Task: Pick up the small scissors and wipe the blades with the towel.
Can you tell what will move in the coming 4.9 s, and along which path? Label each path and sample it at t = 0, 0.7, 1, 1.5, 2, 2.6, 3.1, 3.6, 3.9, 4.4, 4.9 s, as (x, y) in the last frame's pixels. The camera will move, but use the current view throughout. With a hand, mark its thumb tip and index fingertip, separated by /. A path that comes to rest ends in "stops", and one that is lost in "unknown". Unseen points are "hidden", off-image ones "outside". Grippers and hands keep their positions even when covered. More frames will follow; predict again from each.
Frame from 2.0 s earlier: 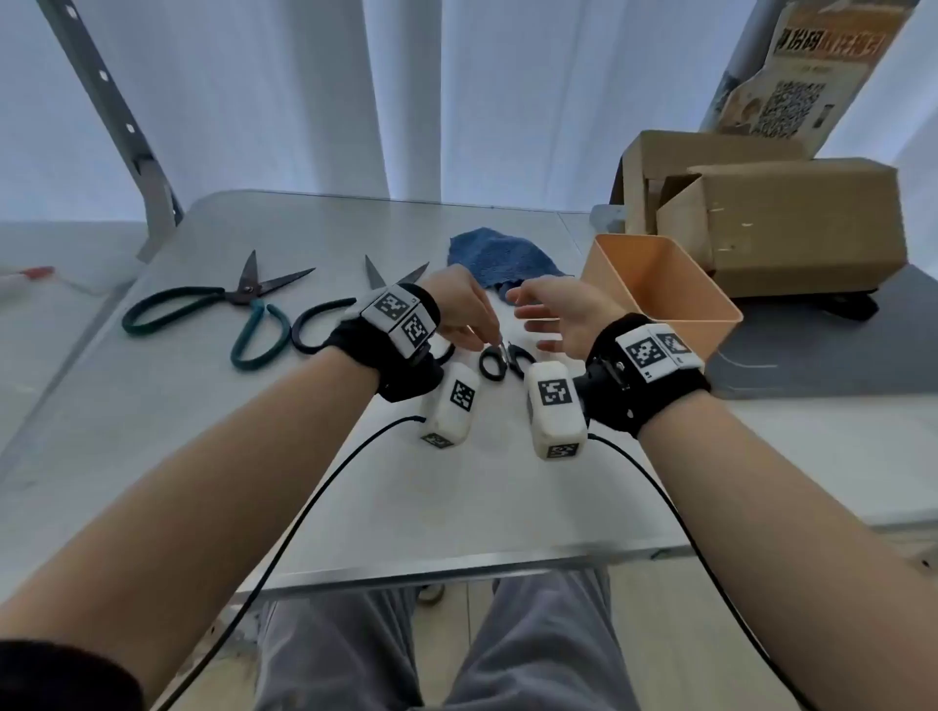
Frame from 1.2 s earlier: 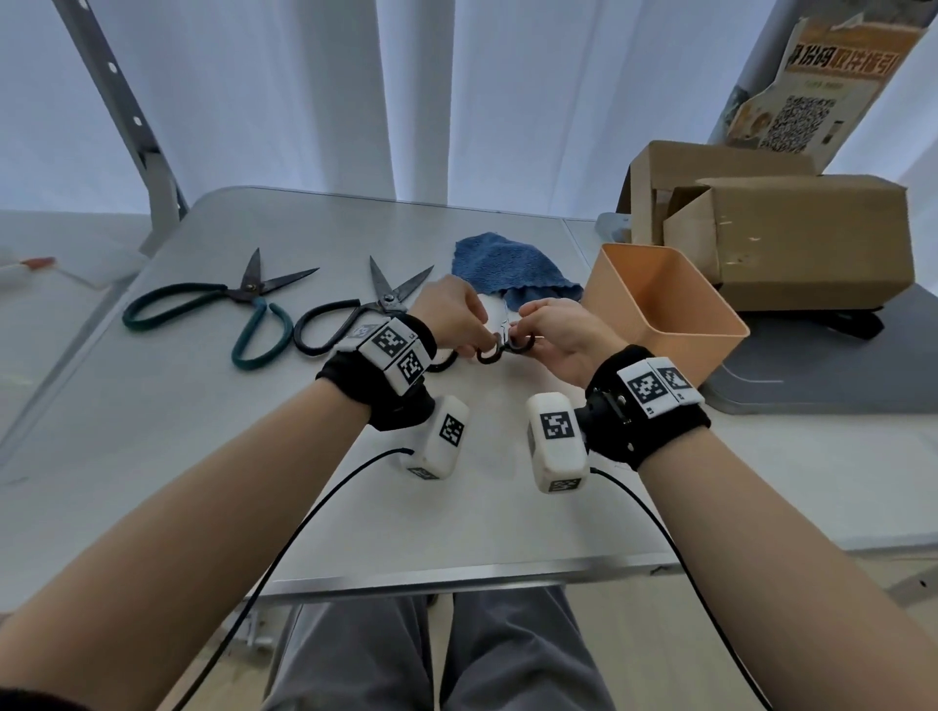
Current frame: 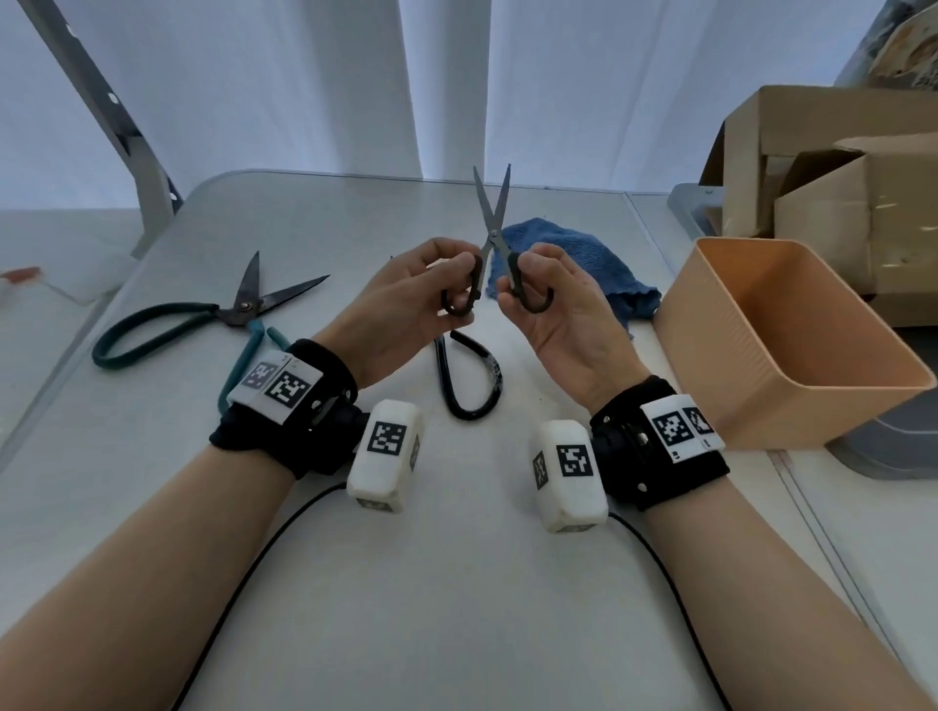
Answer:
small black-handled scissors: (495, 245) (465, 255) (462, 255) (465, 256) (470, 263) (479, 280) (491, 299) (492, 301) (494, 299) (503, 293) (499, 292)
blue towel: (575, 261) (575, 261) (575, 261) (575, 261) (536, 265) (537, 278) stops
left hand: (469, 263)/(479, 261) (455, 260)/(473, 273) (454, 257)/(469, 272) (459, 262)/(471, 279) (466, 266)/(477, 284) (474, 288)/(479, 295) (486, 309)/(483, 317) (490, 308)/(484, 320) (491, 306)/(487, 318) (494, 297)/(491, 306) (495, 300)/(484, 311)
right hand: (523, 260)/(531, 254) (568, 265)/(554, 265) (525, 306)/(508, 303) (533, 315)/(512, 301) (547, 304)/(549, 274) (541, 276)/(534, 276) (507, 295)/(535, 287) (511, 295)/(537, 285) (511, 291)/(535, 281) (512, 298)/(541, 282) (511, 291)/(534, 266)

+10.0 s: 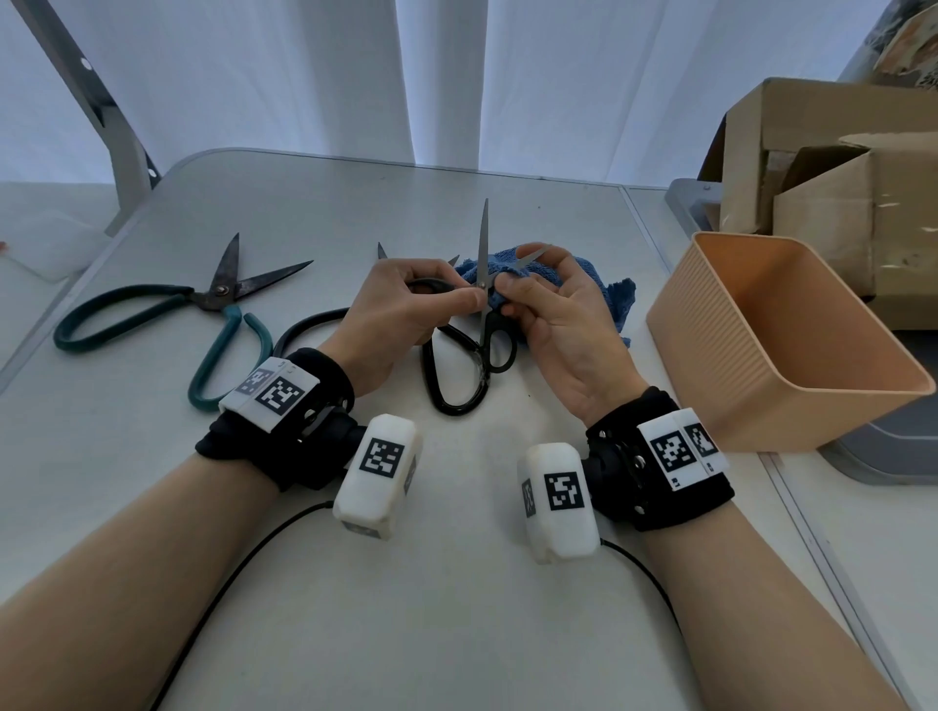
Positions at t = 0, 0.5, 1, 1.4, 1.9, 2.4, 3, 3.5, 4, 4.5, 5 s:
right hand: (502, 282)/(521, 253) (496, 286)/(515, 253) (514, 289)/(516, 253) (505, 281)/(521, 247) (509, 282)/(520, 244) (512, 276)/(524, 247) (519, 268)/(528, 240) (519, 268)/(532, 246) (519, 270)/(544, 248) (517, 273)/(541, 247) (517, 274)/(537, 243)

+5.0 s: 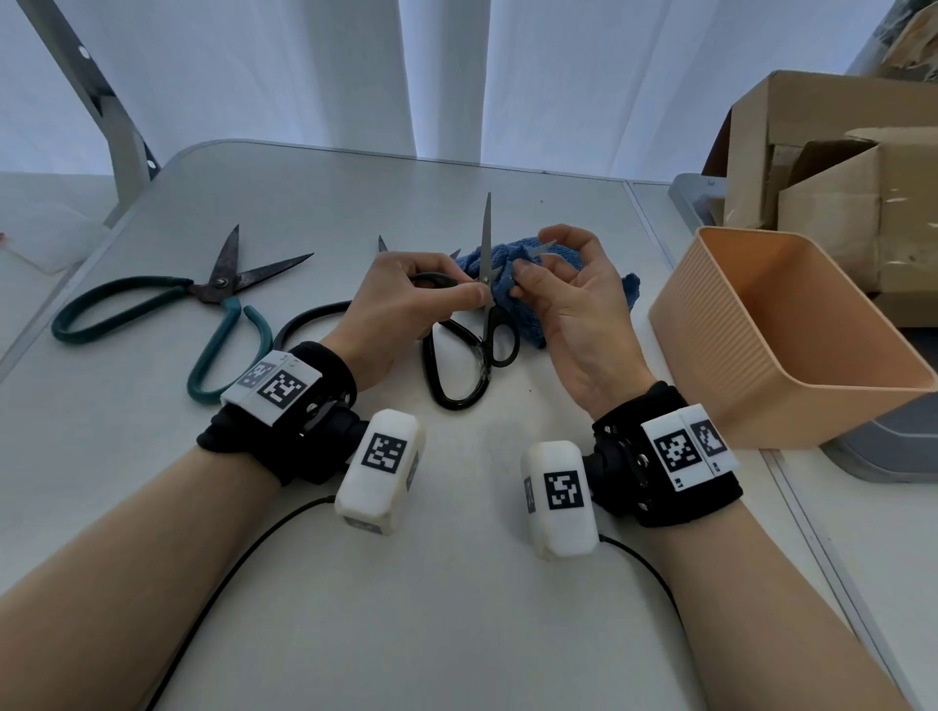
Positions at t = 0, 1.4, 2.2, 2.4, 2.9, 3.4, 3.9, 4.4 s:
right hand: (519, 268)/(539, 236) (530, 258)/(551, 237) (547, 268)/(554, 234) (538, 255)/(550, 228) (524, 264)/(537, 230) (527, 259)/(548, 238) (530, 256)/(553, 242) (534, 257)/(557, 236)

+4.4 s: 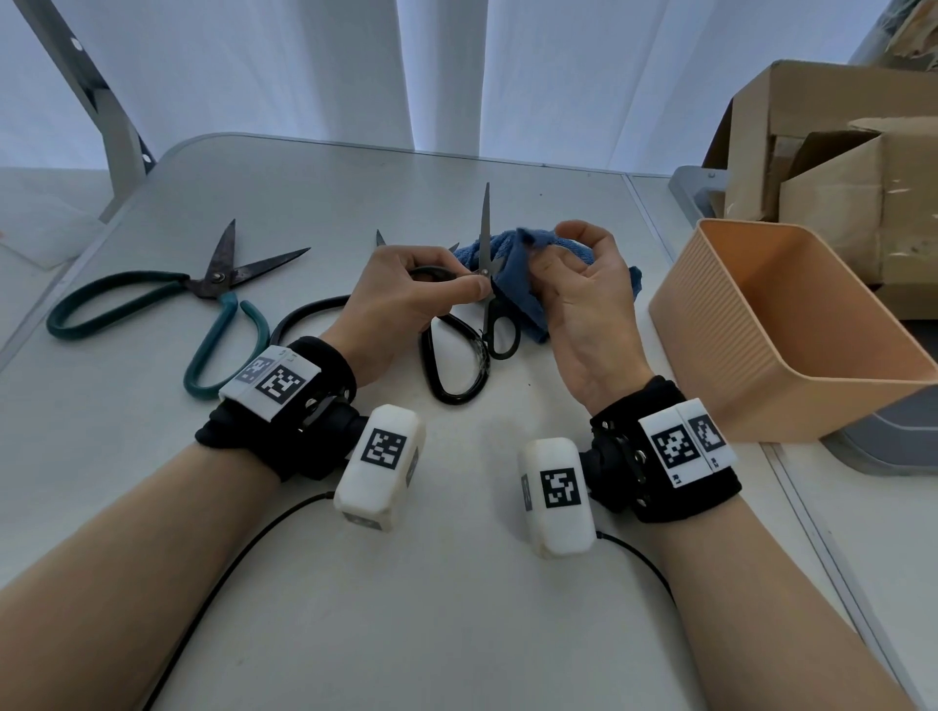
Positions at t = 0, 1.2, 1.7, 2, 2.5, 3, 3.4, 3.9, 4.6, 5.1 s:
small black-handled scissors: (487, 273) (489, 273) (487, 272) (488, 275) (490, 275) (490, 277) (485, 270) (488, 271) (489, 277) (487, 254)
left hand: (486, 284)/(470, 296) (487, 285)/(470, 298) (486, 283)/(472, 297) (485, 285)/(471, 297) (487, 288)/(471, 298) (488, 287)/(473, 299) (485, 282)/(473, 294) (487, 283)/(473, 296) (484, 289)/(469, 295) (486, 266)/(468, 275)
right hand: (534, 250)/(556, 228) (547, 246)/(567, 220) (545, 239)/(574, 233) (543, 250)/(568, 230) (540, 242)/(563, 236) (544, 236)/(567, 232) (557, 254)/(573, 234) (538, 241)/(554, 233) (504, 270)/(531, 243) (512, 235)/(532, 221)

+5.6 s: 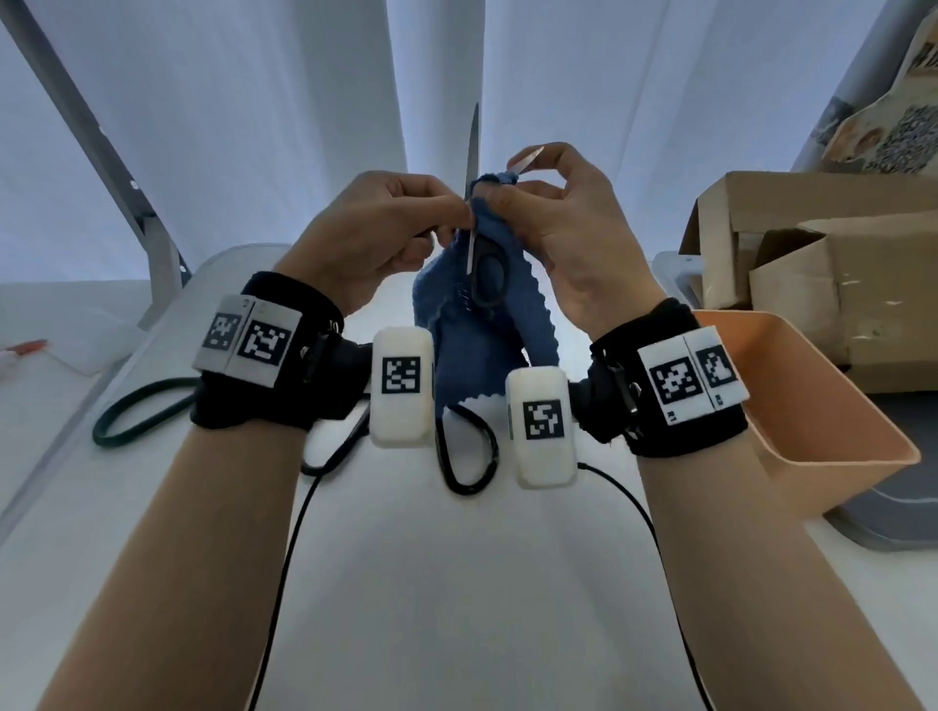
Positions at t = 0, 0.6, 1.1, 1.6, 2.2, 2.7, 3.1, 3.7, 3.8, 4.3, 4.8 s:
small black-handled scissors: (472, 210) (488, 192) (491, 194) (492, 216) (490, 212) (478, 215) (469, 214) (452, 193) (459, 166) (463, 169) (474, 184)
blue towel: (481, 311) (486, 297) (503, 296) (491, 313) (505, 304) (510, 302) (509, 296) (536, 291) (521, 293) (526, 294) (511, 301)
left hand: (467, 222)/(461, 229) (489, 206)/(466, 214) (494, 213)/(467, 220) (488, 233)/(469, 238) (488, 232)/(465, 238) (477, 239)/(460, 243) (470, 237)/(454, 242) (458, 189)/(432, 220) (462, 159)/(443, 221) (452, 143)/(464, 214) (475, 168)/(481, 204)
right hand: (484, 193)/(511, 170) (508, 174)/(537, 141) (514, 174)/(545, 142) (503, 211)/(510, 171) (525, 186)/(541, 153) (534, 187)/(554, 152) (536, 183)/(560, 151) (549, 181)/(547, 157) (542, 198)/(534, 165) (565, 181)/(568, 193) (507, 208)/(506, 202)

